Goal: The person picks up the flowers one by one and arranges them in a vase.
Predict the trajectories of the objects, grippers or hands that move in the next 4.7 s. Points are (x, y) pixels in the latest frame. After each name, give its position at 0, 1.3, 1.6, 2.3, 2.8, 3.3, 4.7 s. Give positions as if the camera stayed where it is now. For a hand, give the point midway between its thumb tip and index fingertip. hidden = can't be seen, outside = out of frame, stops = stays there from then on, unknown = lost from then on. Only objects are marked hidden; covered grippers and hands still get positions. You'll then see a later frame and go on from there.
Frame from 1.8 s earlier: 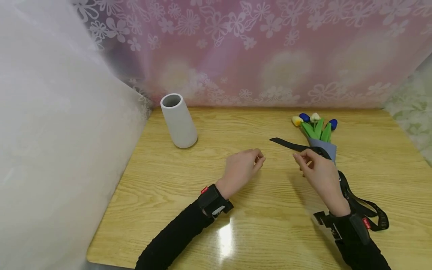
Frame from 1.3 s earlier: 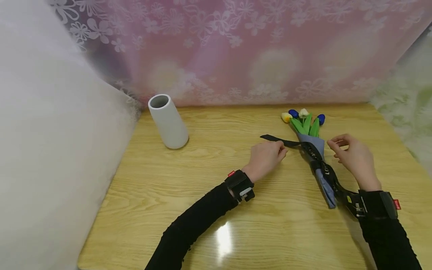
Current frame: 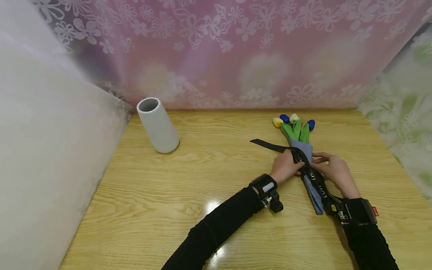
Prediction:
tulip bouquet in blue wrapping: (302, 152) (274, 152) (264, 152) (240, 151) (231, 149) stops
black printed ribbon: (309, 171) (280, 172) (270, 172) (244, 170) (234, 169) stops
left hand: (300, 160) (272, 158) (263, 158) (240, 157) (231, 157) (229, 157) (222, 148)
right hand: (313, 159) (284, 158) (275, 158) (250, 157) (240, 155) (240, 155) (245, 172)

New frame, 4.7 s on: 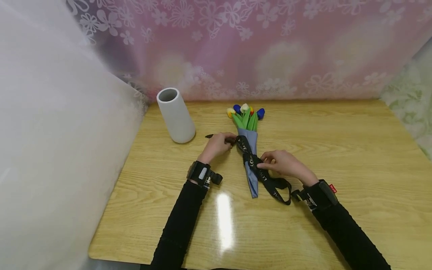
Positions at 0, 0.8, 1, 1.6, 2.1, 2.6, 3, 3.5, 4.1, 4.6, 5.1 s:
left hand: (238, 140) (237, 135) (231, 133) (222, 141) (220, 145) (228, 145) (222, 144) (212, 141) (228, 139) (232, 142) (214, 132)
right hand: (262, 163) (265, 163) (267, 160) (270, 156) (272, 155) (260, 159) (261, 167) (271, 166) (263, 165) (262, 166) (268, 168)

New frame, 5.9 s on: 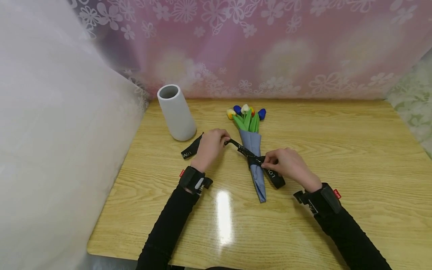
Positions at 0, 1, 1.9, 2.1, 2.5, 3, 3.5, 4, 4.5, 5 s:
black printed ribbon: (254, 159) (253, 159) (255, 158) (255, 159) (255, 158) (242, 159) (242, 159) (242, 160) (243, 159) (248, 157)
left hand: (233, 139) (246, 148) (228, 137) (222, 136) (246, 146) (222, 132) (221, 132) (244, 152) (243, 155) (232, 152)
right hand: (266, 167) (264, 165) (273, 168) (273, 169) (264, 165) (276, 169) (293, 152) (251, 155) (252, 156) (263, 153)

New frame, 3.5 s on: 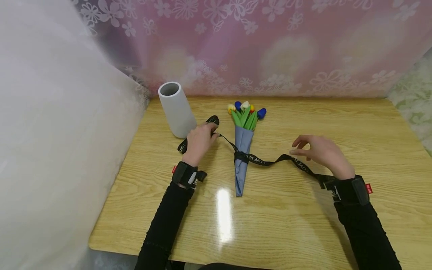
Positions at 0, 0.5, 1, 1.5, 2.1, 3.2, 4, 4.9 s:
left hand: (222, 130) (245, 150) (243, 152) (232, 149) (232, 152) (248, 156) (221, 143) (248, 150)
right hand: (293, 150) (252, 153) (252, 154) (264, 151) (266, 151) (256, 156) (275, 154) (255, 158)

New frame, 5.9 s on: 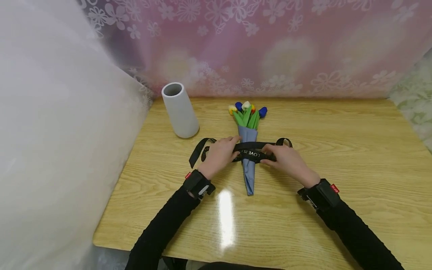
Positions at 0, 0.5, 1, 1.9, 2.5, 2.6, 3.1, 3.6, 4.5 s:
left hand: (243, 145) (198, 144) (240, 165) (255, 152) (256, 148) (256, 146) (250, 153) (254, 146) (255, 142)
right hand: (266, 157) (313, 151) (268, 160) (268, 152) (257, 152) (257, 151) (260, 151) (257, 146) (254, 142)

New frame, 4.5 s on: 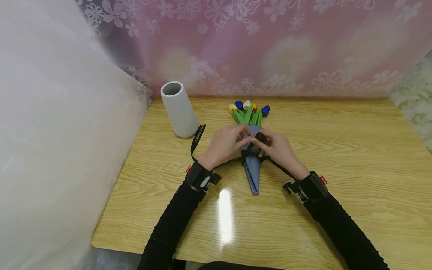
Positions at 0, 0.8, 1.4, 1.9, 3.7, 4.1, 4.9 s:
black printed ribbon: (253, 151) (257, 149) (259, 146) (255, 146) (277, 160) (264, 155) (270, 163)
left hand: (255, 141) (253, 142) (258, 134) (260, 132) (261, 153) (255, 147) (264, 144)
right hand: (255, 141) (263, 129) (265, 129) (260, 140) unknown

